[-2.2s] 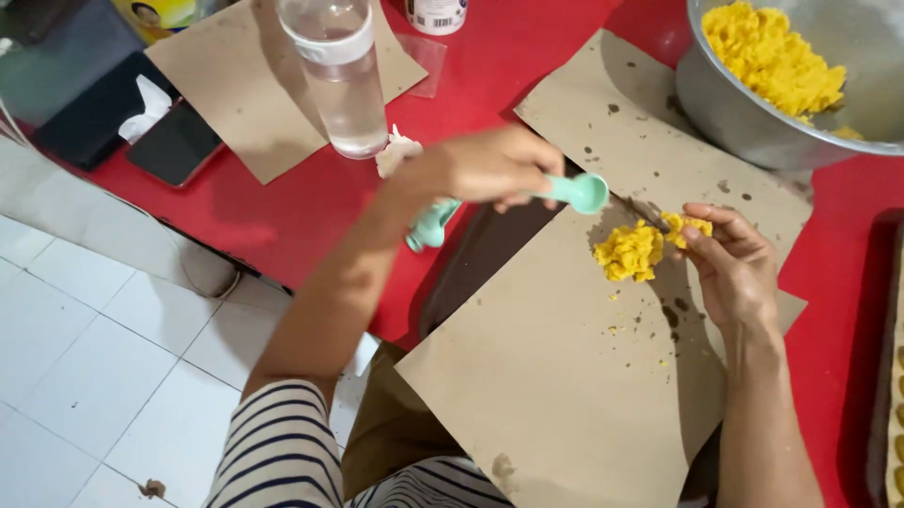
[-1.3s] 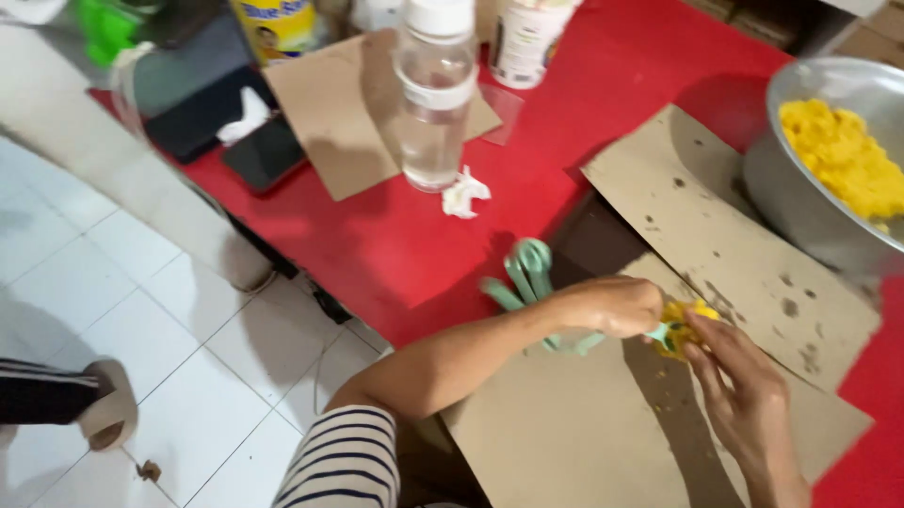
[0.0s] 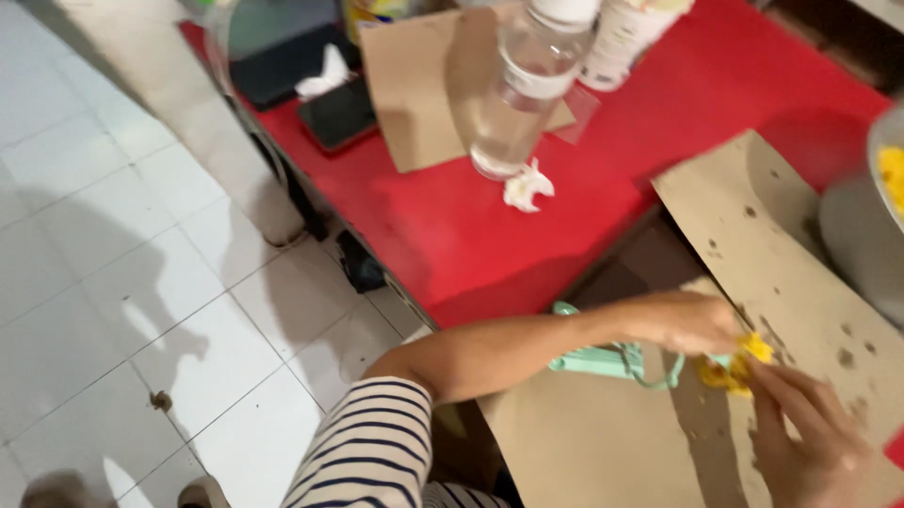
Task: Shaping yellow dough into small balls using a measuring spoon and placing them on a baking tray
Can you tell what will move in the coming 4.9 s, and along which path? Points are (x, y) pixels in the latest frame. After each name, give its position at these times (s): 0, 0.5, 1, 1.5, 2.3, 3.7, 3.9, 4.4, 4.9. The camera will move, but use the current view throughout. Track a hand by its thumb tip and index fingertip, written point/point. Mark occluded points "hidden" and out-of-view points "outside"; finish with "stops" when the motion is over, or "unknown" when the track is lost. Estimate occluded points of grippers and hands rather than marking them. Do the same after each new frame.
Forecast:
small yellow dough ball: (743, 364) (746, 378) (746, 365) (756, 369) hidden (756, 383) (761, 380) (755, 386) (763, 381)
left hand: (737, 348)/(702, 344) (717, 349)/(693, 348) (724, 343)/(712, 355) (731, 344)/(720, 361) (724, 348)/(703, 357) (727, 364)/(721, 379) (731, 364)/(721, 373) (734, 370)/(698, 377) (728, 363)/(732, 382)
right hand: (752, 376)/(756, 364) (772, 385)/(771, 369) (742, 395)/(788, 354) (786, 388)/(784, 370) (726, 384)/(757, 337) (746, 395)/(757, 364) (762, 402)/(790, 355) (747, 387)/(750, 360) (749, 391)/(773, 354)

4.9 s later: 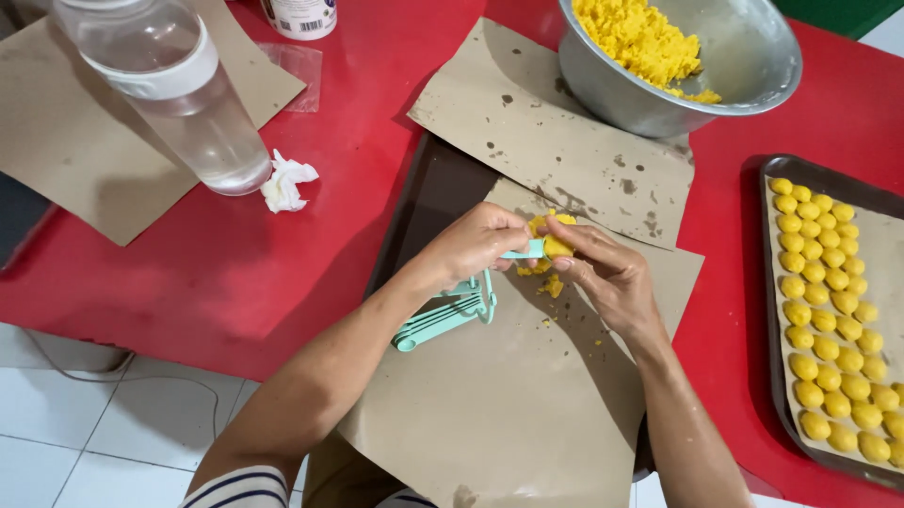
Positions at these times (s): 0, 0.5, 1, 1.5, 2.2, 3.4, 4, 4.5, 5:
small yellow dough ball: (558, 246) (548, 247) (549, 234) (548, 234) (556, 246) hidden (669, 239) outside hidden
left hand: (529, 245)/(541, 259) (524, 241)/(518, 253) (527, 232)/(529, 248) (533, 232)/(531, 251) (537, 245)/(518, 270) (530, 241)/(510, 272) (497, 244)/(504, 242) (504, 240)/(502, 260) (510, 232)/(491, 243)
right hand: (551, 262)/(551, 220) (542, 262)/(531, 221) (553, 260)/(556, 203) (552, 257)/(550, 205) (544, 249)/(546, 225) (548, 257)/(535, 237) (680, 238)/(671, 212) outside (882, 349)/(888, 352)

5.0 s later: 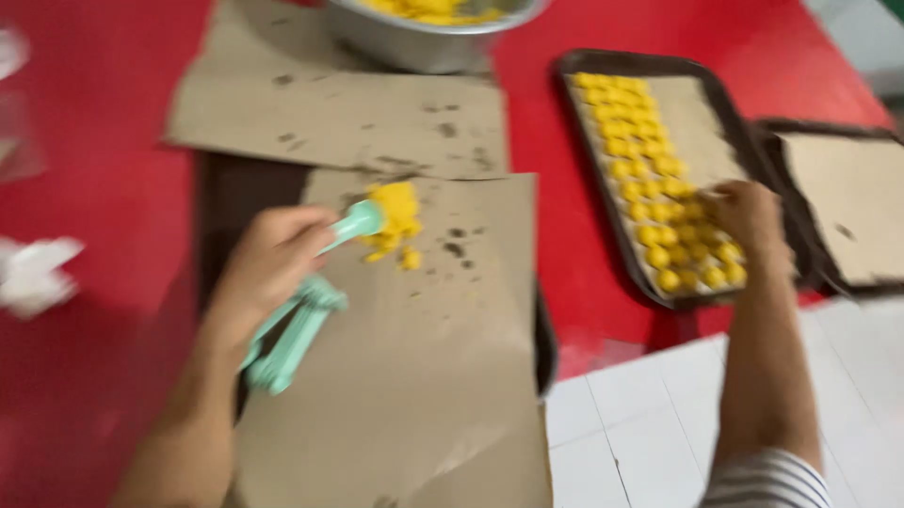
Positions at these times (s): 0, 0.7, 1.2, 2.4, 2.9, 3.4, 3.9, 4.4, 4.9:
mint green measuring spoon set: (311, 303) (321, 305) (299, 309) (306, 318) (319, 312) (319, 310) (327, 313) (326, 309) (327, 300)
small yellow dough ball: hidden hidden (402, 213) (409, 199) (372, 222) (375, 211) (374, 214) (360, 201) (358, 200)
left hand: (332, 232)/(314, 252) (339, 210)/(353, 217) (317, 220)/(307, 245) (338, 232)/(329, 256) (348, 227)/(367, 242) (348, 218)/(367, 231) (353, 223)/(367, 239) (343, 214)/(351, 236) (342, 213)/(350, 233)
right hand: (700, 195)/(705, 195) (404, 233)/(377, 197) (405, 223)/(386, 199) (419, 203)/(403, 181) (377, 230)/(366, 207) (391, 201)/(382, 176) (368, 227)/(364, 192) (375, 217)/(357, 182) (383, 215)/(346, 196)

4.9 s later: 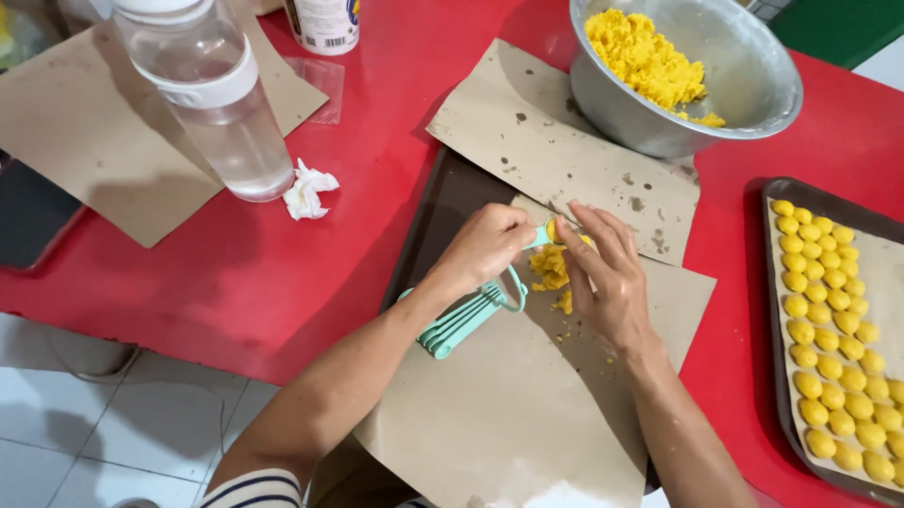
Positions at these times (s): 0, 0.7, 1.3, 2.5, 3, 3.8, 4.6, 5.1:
mint green measuring spoon set: (484, 298) (486, 295) (489, 294) (479, 310) (479, 312) (473, 294) (471, 294) (463, 302)
small yellow dough ball: (555, 229) (559, 223) (554, 223) (575, 250) (590, 236) outside hidden hidden
left hand: (532, 233)/(527, 252) (536, 232)/(536, 247) (534, 233)/(535, 249) (547, 253)/(537, 267) (538, 246)/(543, 252) (509, 237)/(521, 250) (514, 230)/(504, 245) (528, 230)/(530, 237)
right hand: (572, 250)/(556, 221) (570, 260)/(589, 195) (567, 255)/(558, 201) (559, 255)/(559, 229) (581, 237)/(584, 214) outside (902, 325)/outside (569, 271)/(563, 237)

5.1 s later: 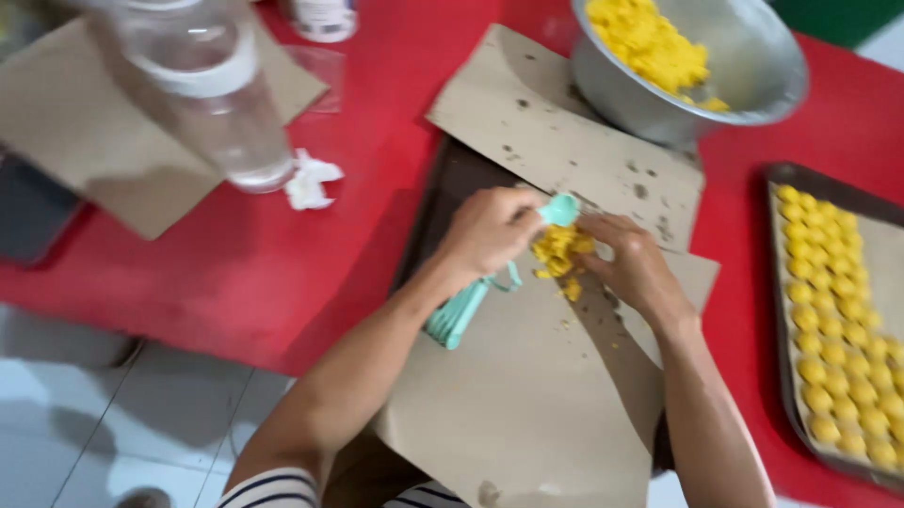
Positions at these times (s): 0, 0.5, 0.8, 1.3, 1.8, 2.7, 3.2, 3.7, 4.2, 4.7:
mint green measuring spoon set: (477, 289) (481, 288) (479, 292) (481, 291) (482, 296) (480, 301) (483, 304) (485, 304) (494, 299) (495, 295)
small yellow dough ball: hidden hidden (603, 228) (618, 223) (598, 241) (611, 232) (579, 239) (574, 240) (575, 232) (580, 235)
left hand: (543, 217)/(544, 223) (548, 213)/(541, 230) (545, 223)/(536, 244) (551, 223)/(545, 240) (545, 229)/(537, 245) (555, 237)/(554, 256) (550, 238)/(543, 262) (549, 236)/(548, 262) (552, 234)/(548, 253) (553, 234)/(550, 250)
right hand: (582, 258)/(576, 224) (596, 247)/(588, 224) (597, 238)/(602, 216) (606, 239)/(618, 206) (594, 257)/(597, 230) (610, 243)/(620, 203) (574, 261)/(575, 220) (583, 240)/(585, 212) (597, 240)/(579, 230) (582, 259)/(595, 217)

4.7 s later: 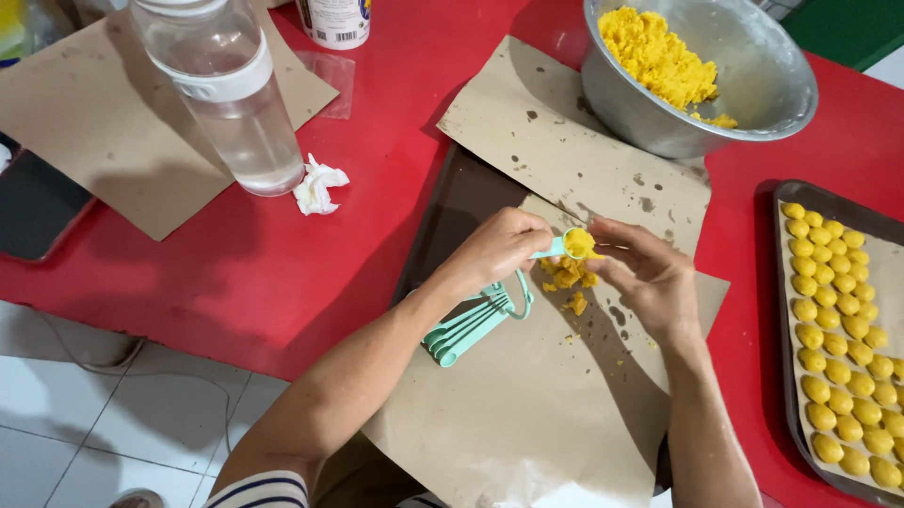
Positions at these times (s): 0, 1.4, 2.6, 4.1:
right hand: (579, 267)/(593, 225) (609, 261)/(588, 216) (594, 268)/(583, 209) (561, 285)/(588, 209)

